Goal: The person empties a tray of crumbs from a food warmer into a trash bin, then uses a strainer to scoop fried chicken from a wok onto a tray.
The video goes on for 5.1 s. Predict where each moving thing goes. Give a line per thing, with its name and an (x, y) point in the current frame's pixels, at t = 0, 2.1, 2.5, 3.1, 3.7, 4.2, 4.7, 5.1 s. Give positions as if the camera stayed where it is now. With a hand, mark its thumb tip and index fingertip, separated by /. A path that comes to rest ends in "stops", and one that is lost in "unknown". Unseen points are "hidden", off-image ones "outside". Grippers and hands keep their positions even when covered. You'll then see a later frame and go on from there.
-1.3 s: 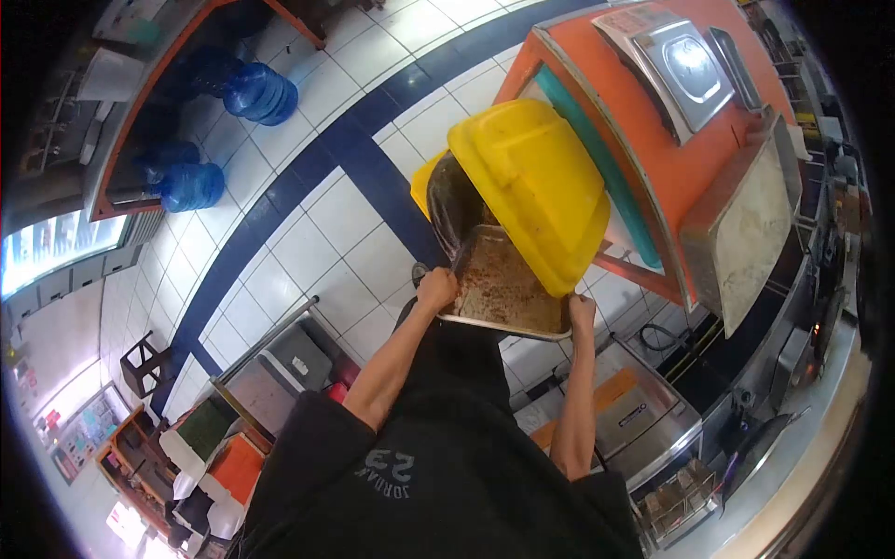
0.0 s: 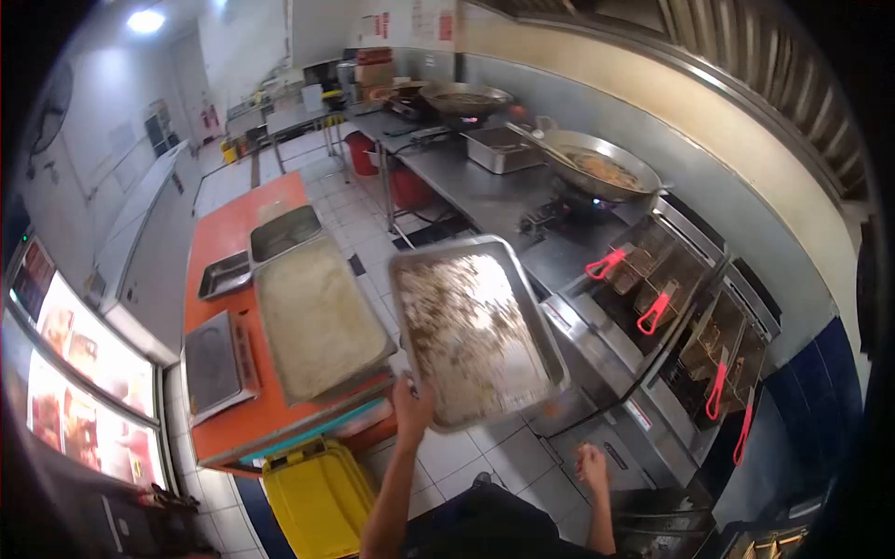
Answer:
metal baking tray with crumbs: hidden hidden hidden hidden outside outside outside (417, 551)

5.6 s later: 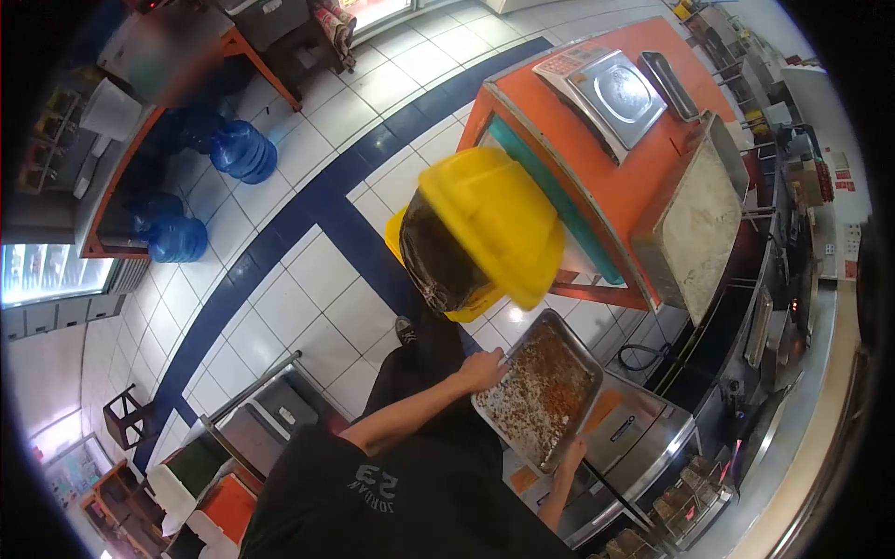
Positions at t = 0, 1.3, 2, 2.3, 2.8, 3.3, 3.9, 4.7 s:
metal baking tray with crumbs: hidden hidden (756, 310) (756, 310) (756, 310) (756, 310) (755, 303) (736, 303)
metal baking tray with crumbs: (538, 391) (469, 319) (531, 366) (608, 381) (697, 336) (752, 266) (781, 231) (758, 252)
left hand: (506, 362)/(500, 352) (422, 296)/(423, 294) (494, 334)/(489, 334) (596, 342)/(596, 331) (710, 309)/(709, 298) (767, 239)/(771, 233) (783, 206)/(784, 201) (772, 225)/(770, 226)
right hand: (579, 429)/(572, 441) (528, 328)/(524, 335) (587, 387)/(580, 396) (641, 439)/(631, 451) (707, 392)/(702, 394) (751, 322)/(747, 314) (751, 283)/(743, 282) (742, 308)/(737, 312)

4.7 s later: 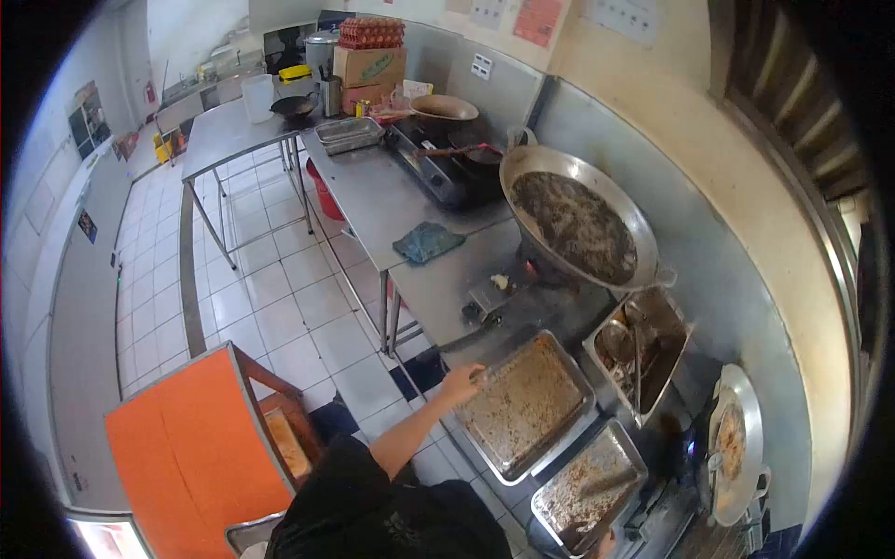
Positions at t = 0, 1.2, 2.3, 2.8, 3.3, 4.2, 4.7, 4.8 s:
left hand: (485, 374)/(482, 364) (415, 380)/(414, 374) (411, 474)/(409, 476) (418, 447)/(416, 451) (386, 380)/(389, 380) (679, 533)/(671, 542) stops
right hand: (606, 520)/(605, 519) (705, 554)/(697, 536) (707, 513)/(703, 520) (688, 522)/(688, 523) (683, 529)/(687, 523) (662, 548)/(663, 543) stops

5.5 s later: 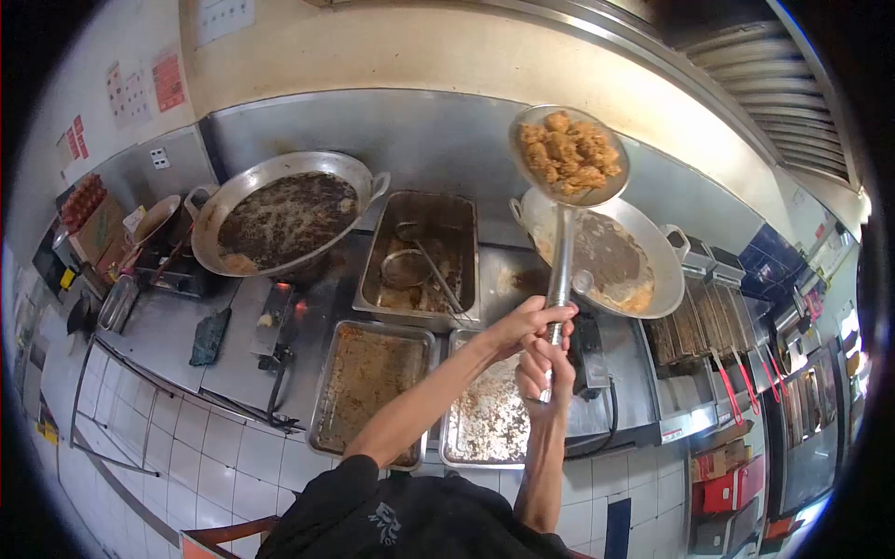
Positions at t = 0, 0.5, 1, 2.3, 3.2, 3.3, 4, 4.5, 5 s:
long-handled strainer with fried chicken: (569, 155) (455, 190) (422, 232) hidden (428, 228) stops
left hand: (572, 307)/(573, 310) (462, 305)/(466, 313) (431, 321)/(437, 334) outside (419, 548)/(422, 545) unknown
right hand: (544, 337)/(543, 333) (441, 329)/(446, 323) (421, 342)/(422, 347) unknown

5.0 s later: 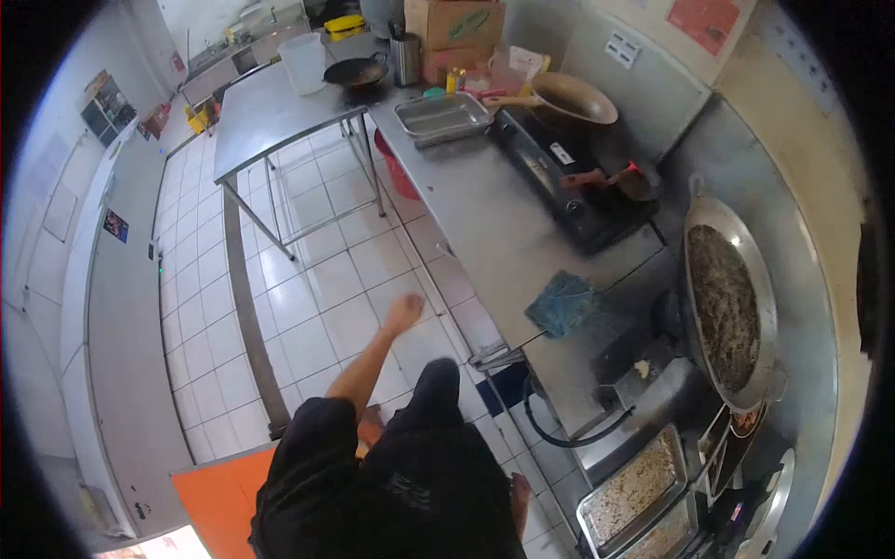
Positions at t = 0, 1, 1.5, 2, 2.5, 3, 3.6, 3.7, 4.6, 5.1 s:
large black kitchen knife: (396, 31) hidden hidden hidden (504, 44) (466, 9) (418, 65) (403, 54) (330, 80) (342, 74)
black slotted knife holder insert: (406, 39) hidden hidden hidden (507, 76) (482, 36) (466, 58) (466, 53) (409, 39) (402, 38)
thin steel rod with black handle: hidden hidden hidden hidden hidden (478, 114) (490, 182) stops
left hand: (421, 295)/(420, 300) (414, 35)/(400, 27) outside (468, 17)/(474, 21) (481, 20)/(502, 35) (440, 5)/(465, 12) (373, 52)/(407, 67) (353, 53)/(388, 59) (324, 72)/(327, 74) (333, 67)/(336, 68)
right hand: (514, 470)/(512, 469) (471, 363)/(467, 373) (424, 394)/(422, 390) (433, 444)/(432, 444) (438, 480)/(435, 482) (513, 173)/(517, 172) (474, 72)/(484, 72) (466, 50)/(472, 43) (406, 30)/(414, 32) (392, 36)/(399, 26)

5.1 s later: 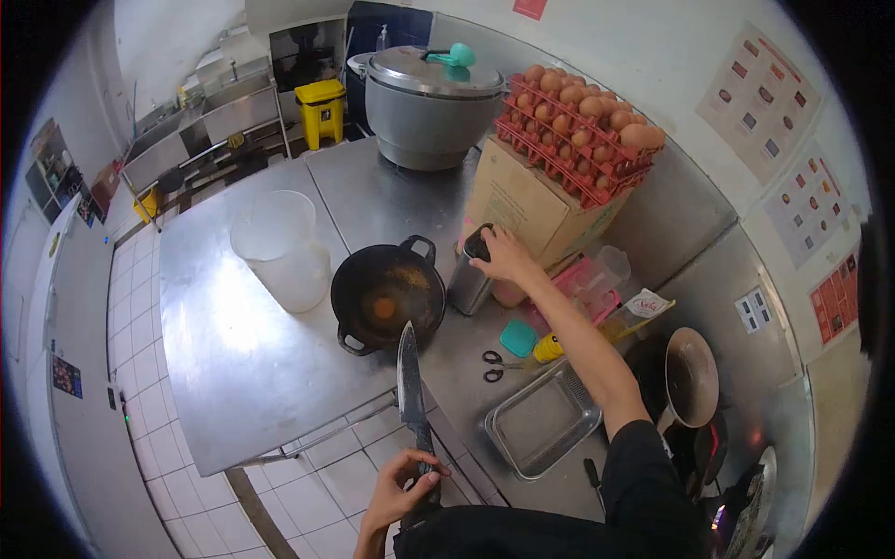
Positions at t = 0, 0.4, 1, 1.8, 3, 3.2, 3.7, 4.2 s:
large black kitchen knife: (417, 409) (434, 411) (441, 411) (403, 408) (515, 477) (603, 556) outside hidden
left hand: (437, 472)/(436, 460) (450, 474)/(450, 464) (449, 484)/(442, 456) (415, 452)/(413, 457) (498, 522)/(499, 514) outside outside unknown
right hand: (476, 257)/(485, 228) (474, 254)/(481, 220) (473, 259)/(481, 241) (592, 481)/(598, 466) (564, 508)/(567, 498) outside outside outside

